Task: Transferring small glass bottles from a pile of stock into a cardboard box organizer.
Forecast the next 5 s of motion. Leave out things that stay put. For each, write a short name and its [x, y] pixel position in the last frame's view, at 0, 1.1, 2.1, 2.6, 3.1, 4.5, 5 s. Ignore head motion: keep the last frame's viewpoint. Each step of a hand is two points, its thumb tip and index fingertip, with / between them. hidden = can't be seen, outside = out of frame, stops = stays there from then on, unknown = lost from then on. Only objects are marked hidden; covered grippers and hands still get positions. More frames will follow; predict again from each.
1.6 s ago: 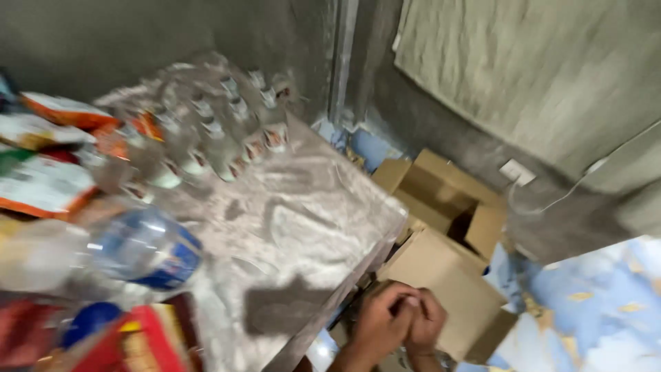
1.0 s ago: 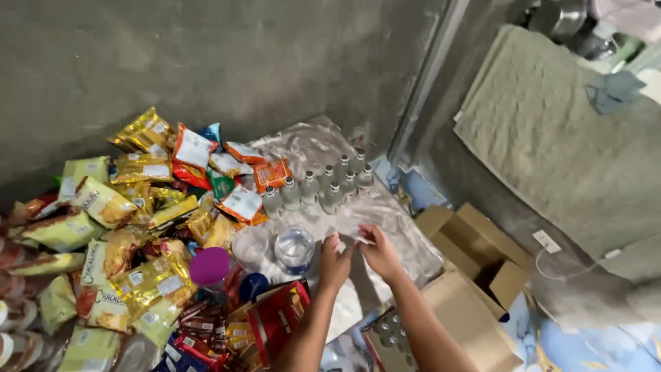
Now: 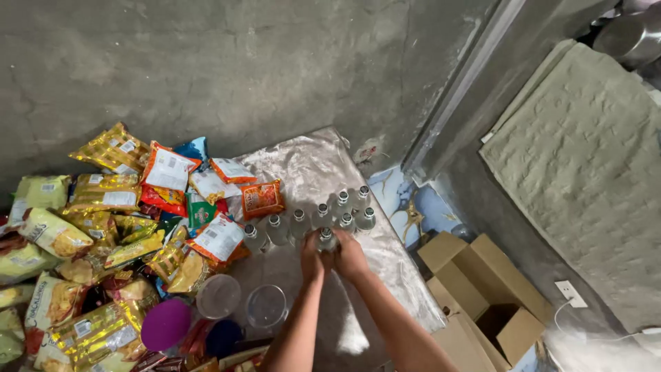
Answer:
small clear glass bottle: [326, 243] [354, 262] [414, 345] outside outside outside outside
left hand: [314, 234]/[318, 229] [352, 243]/[348, 231] [425, 320]/[436, 329] outside outside outside outside/[405, 371]
right hand: [332, 246]/[330, 228] [344, 280]/[350, 254] [461, 360]/[417, 325] outside outside outside outside/[411, 365]

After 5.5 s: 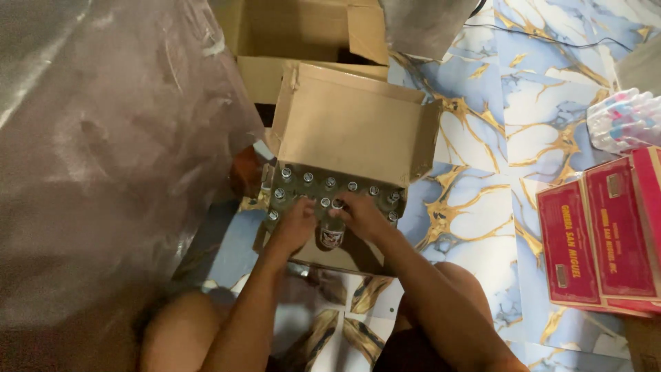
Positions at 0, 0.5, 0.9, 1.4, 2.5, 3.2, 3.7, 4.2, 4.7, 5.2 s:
small clear glass bottle: [333, 225] [319, 229] [316, 229] [317, 233] [313, 234] [316, 239] hidden hidden hidden hidden
left hand: [314, 213]/[315, 207] [294, 223]/[297, 220] [293, 221]/[295, 221] [298, 221]/[301, 219] [293, 230]/[296, 223] [296, 235]/[297, 208] [45, 161]/outside unknown
right hand: [331, 212]/[334, 199] [319, 229]/[325, 217] [317, 232]/[325, 221] [319, 235]/[323, 225] [322, 243]/[316, 230] [319, 259]/[319, 238] [89, 52]/[80, 74] unknown

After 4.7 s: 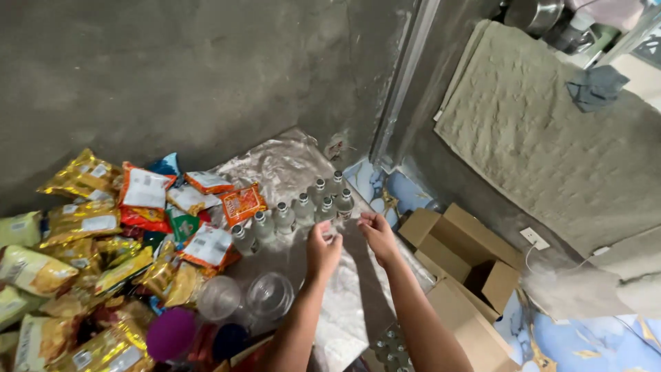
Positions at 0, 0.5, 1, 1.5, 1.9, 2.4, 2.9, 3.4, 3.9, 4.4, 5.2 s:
small clear glass bottle: [326, 212] [335, 221] [347, 228] [344, 235] [331, 236] [324, 245] [307, 264] [339, 302] [419, 367] outside outside
left hand: [337, 234]/[327, 222] [347, 217]/[332, 206] [353, 216]/[345, 206] [344, 206]/[343, 203] [313, 206]/[335, 212] [305, 217]/[328, 221] [276, 234]/[305, 240] [320, 273]/[349, 284] [440, 351]/[462, 371] outside outside
right hand: [361, 226]/[362, 217] [356, 230]/[355, 227] [362, 251]/[356, 253] [361, 228]/[336, 238] [353, 238]/[326, 241] [345, 254]/[318, 257] [329, 283]/[293, 283] [363, 341]/[327, 324] outside outside outside

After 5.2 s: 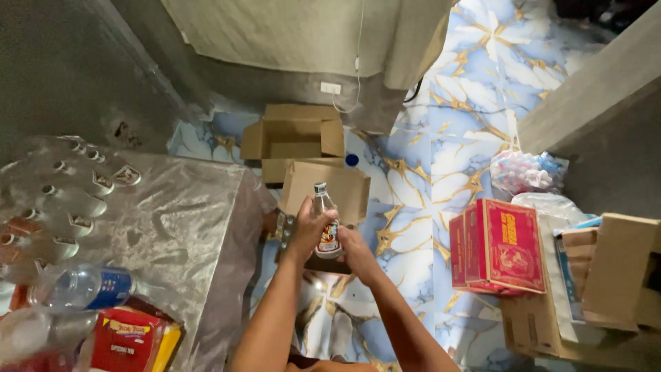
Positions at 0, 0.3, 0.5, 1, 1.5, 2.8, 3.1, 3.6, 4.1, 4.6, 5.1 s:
small clear glass bottle: [325, 222] [331, 235] [333, 241] [338, 253] [339, 258] [321, 255] [322, 258] stops
left hand: [334, 213]/[328, 205] [342, 237]/[335, 217] [343, 247]/[342, 222] [346, 262]/[342, 246] [342, 266]/[343, 251] [311, 252]/[311, 251] [313, 249]/[313, 250] [315, 250]/[315, 250] [313, 251]/[314, 252] stops
right hand: [344, 230]/[330, 234] [347, 213]/[340, 204] [337, 221]/[336, 218] [341, 244]/[343, 241] [340, 246]/[344, 244] [319, 256]/[322, 250] [322, 259]/[324, 252] [322, 259]/[323, 251] [322, 258]/[323, 252] [322, 260]/[325, 252] [322, 265]/[325, 256]

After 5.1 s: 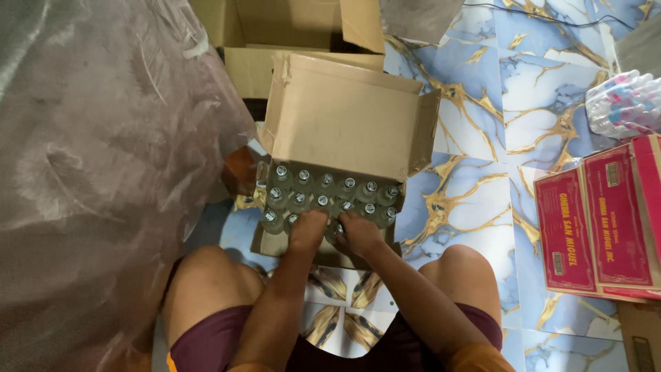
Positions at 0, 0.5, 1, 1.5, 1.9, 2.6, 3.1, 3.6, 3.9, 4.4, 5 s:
small clear glass bottle: [336, 232] [343, 216] stops
left hand: [317, 222]/[320, 223] [325, 222]/[324, 213] [102, 247]/[62, 206] unknown
right hand: [338, 238]/[342, 221] [338, 233]/[361, 213] [254, 173]/[272, 201] unknown

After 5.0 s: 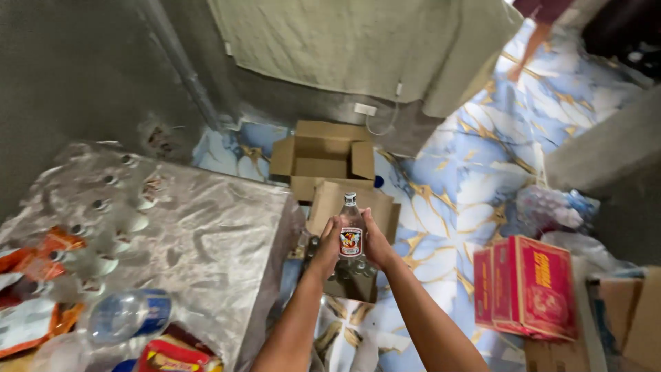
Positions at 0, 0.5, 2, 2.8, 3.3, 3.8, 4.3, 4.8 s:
small clear glass bottle: [351, 228] [380, 226] [371, 263] [367, 265] stops
left hand: [335, 216]/[351, 215] [369, 219]/[379, 220] [368, 257]/[369, 257] [354, 259]/[354, 260] [354, 263]/[357, 262] stops
right hand: [368, 209]/[345, 211] [393, 217]/[376, 220] [374, 253]/[375, 249] [367, 268]/[369, 263] stops

